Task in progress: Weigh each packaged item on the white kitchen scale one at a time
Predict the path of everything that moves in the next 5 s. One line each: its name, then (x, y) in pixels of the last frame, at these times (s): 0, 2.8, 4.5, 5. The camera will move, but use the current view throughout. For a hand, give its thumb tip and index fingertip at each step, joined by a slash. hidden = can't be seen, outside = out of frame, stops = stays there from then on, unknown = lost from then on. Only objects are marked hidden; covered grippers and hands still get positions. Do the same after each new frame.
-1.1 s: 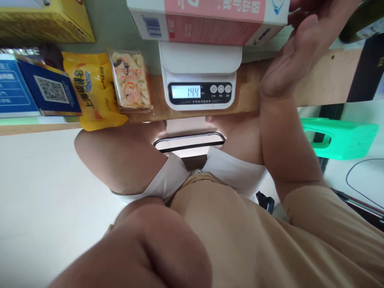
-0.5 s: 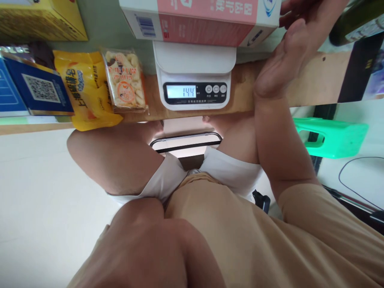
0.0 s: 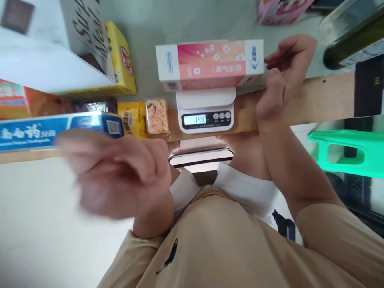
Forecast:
black and white R&O toothpaste box: (368, 88) (368, 88) (206, 59) (205, 62)
left hand: (102, 143)/(110, 148) (161, 205)/(150, 141) (148, 63)/(156, 54) (130, 36)/(160, 82)
right hand: (269, 74)/(274, 50) outside (237, 82)/(257, 41) (236, 88)/(247, 49)

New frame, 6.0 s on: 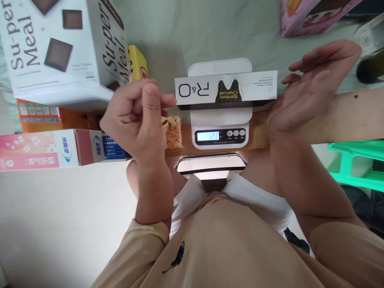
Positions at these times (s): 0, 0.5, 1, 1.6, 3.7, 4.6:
black and white R&O toothpaste box: (226, 90) (226, 90) (227, 89) (240, 87) (155, 69) (154, 62)
left hand: (148, 80)/(148, 78) (137, 79)/(147, 82) (174, 96)/(164, 74) (181, 94)/(187, 84) (142, 181)/(175, 205) (269, 166)/(276, 185)
right hand: (319, 68)/(312, 58) (319, 65)/(310, 58) (280, 73)/(279, 71) (293, 62)/(288, 73) (177, 70)/(156, 49) outside

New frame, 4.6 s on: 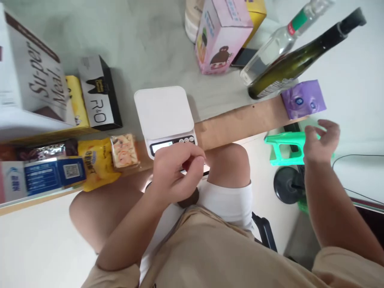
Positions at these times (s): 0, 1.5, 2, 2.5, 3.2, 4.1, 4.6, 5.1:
purple tissue pack: (304, 100) (155, 97) (155, 100) (155, 100) (155, 100) (163, 81) (132, 46) (121, 42)
left hand: (198, 157)/(204, 169) (126, 121)/(110, 86) (44, 149)/(57, 119) (65, 125)/(83, 115) (96, 116)/(93, 109) (39, 140)/(91, 124) outside/(83, 149) (23, 149)/(100, 152)
right hand: (300, 132)/(316, 123) (180, 117)/(167, 65) (222, 94)/(210, 68) (208, 92)/(212, 66) (207, 100)/(209, 74) (186, 128)/(199, 73) (152, 75)/(145, 26) (157, 75)/(150, 23)

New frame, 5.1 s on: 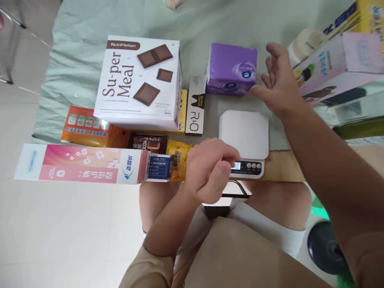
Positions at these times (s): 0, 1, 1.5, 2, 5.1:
pink cartoon box: (339, 68) hidden hidden (309, 124) hidden

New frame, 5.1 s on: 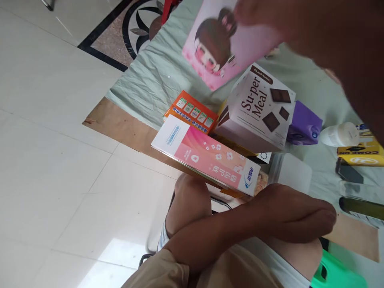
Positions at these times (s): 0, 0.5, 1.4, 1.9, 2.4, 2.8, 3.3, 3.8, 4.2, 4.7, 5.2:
pink cartoon box: hidden (216, 77) (218, 68) stops
dark green glass bottle: (362, 208) (362, 208) (362, 208) outside outside outside (371, 175) (355, 171) stops
left hand: (333, 223)/(313, 229) (336, 219)/(310, 223) (351, 230)/(321, 235) outside/(379, 204) outside outside/(382, 191) (348, 212)/(343, 180) (329, 194)/(309, 194) (325, 188)/(321, 193) (323, 189)/(316, 186) (350, 222)/(329, 221)

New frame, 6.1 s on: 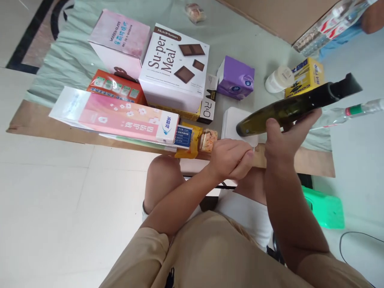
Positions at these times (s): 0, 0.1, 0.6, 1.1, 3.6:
dark green glass bottle: (291, 108) (293, 107) (286, 95) hidden (259, 82)
clear bottle with green label: (342, 116) (342, 116) (342, 116) (342, 116) (279, 102)
left hand: (252, 152)/(248, 159) (252, 151)/(248, 159) (250, 148)/(246, 157) (253, 147)/(244, 156) (257, 141)/(258, 109)
right hand: (266, 122)/(303, 102) (265, 122)/(302, 102) (262, 117)/(313, 75) unknown

